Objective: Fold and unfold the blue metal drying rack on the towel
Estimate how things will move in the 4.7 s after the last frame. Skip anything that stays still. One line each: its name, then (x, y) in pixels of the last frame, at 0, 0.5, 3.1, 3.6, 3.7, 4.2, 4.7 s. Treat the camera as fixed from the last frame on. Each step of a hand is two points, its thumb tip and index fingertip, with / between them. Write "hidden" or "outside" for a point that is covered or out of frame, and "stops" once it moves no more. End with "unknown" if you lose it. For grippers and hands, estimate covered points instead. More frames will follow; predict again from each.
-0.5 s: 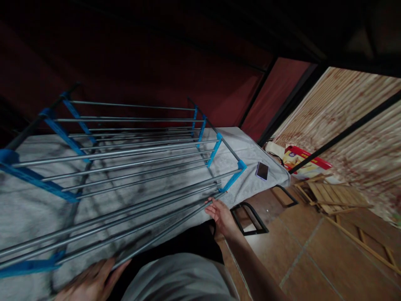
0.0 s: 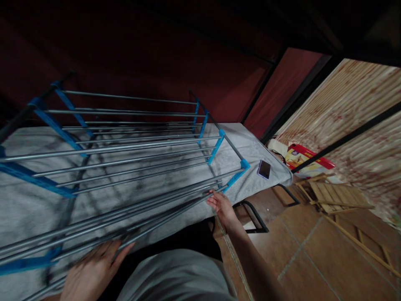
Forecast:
blue and gray metal drying rack: (147, 159) (147, 159) hidden hidden (155, 168) (154, 164) (154, 164)
gray metal rod: (147, 231) (151, 223) (156, 224) (162, 223) (163, 222) (158, 225) (152, 220)
right hand: (215, 192)/(213, 193) (199, 205)/(195, 216) (66, 257)/(57, 259) (66, 257)/(59, 257) (67, 254)/(58, 256) (138, 253)/(115, 259) (172, 217)/(166, 211)

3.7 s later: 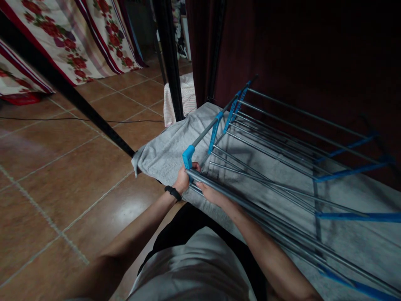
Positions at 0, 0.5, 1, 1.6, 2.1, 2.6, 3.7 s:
gray metal rod: (246, 222) (245, 221) (236, 209) (233, 206) (242, 216) (243, 213) (246, 213)
left hand: (193, 159)/(198, 174) (182, 175)/(181, 182) (202, 195)/(214, 194) (206, 196)/(214, 194) (207, 200)/(214, 197) (211, 199)/(216, 198) (190, 183)/(192, 182)
right hand: (197, 182)/(192, 178) (221, 223)/(211, 211) (248, 222)/(246, 211) (245, 215)/(245, 212) (249, 210)/(245, 201) (239, 213)/(237, 205) (234, 214)/(231, 207)

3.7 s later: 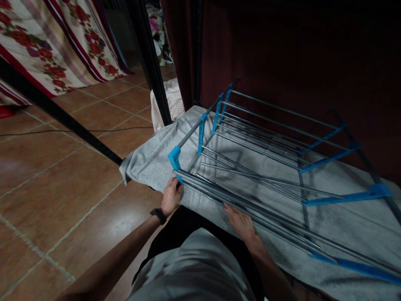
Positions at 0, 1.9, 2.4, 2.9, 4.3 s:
gray metal rod: (238, 209) (237, 200) (241, 196) stops
gray metal rod: (254, 177) (254, 177) (254, 177) (254, 177) (246, 136)
right hand: (227, 211)/(224, 205) (240, 215)/(242, 215) (258, 246)/(247, 239) (330, 186)/(314, 181) (284, 150)/(272, 150)

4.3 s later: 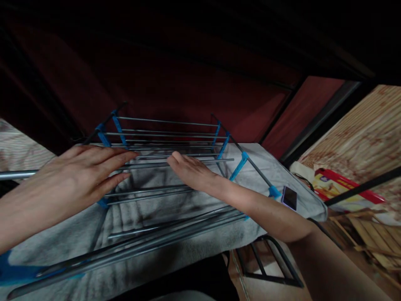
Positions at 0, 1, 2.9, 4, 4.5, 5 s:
gray metal rod: (144, 166) (159, 182) (175, 178) (174, 180) (174, 177) (174, 177)
left hand: (128, 175)/(130, 155) (144, 187)/(153, 180) (91, 188)/(93, 190) (95, 190)/(96, 187) unknown
right hand: (178, 165)/(172, 169) (184, 179)/(178, 181) (173, 182)/(168, 186) (162, 186)/(155, 179) (232, 157)/(225, 152) (242, 181)/(241, 178)

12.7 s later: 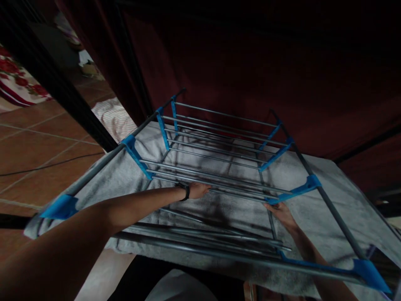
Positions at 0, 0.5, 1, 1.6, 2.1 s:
left hand: (208, 192)/(210, 190) (197, 202)/(205, 196) (75, 128)/(94, 122) (150, 183)/(148, 183) (152, 180)/(150, 183)

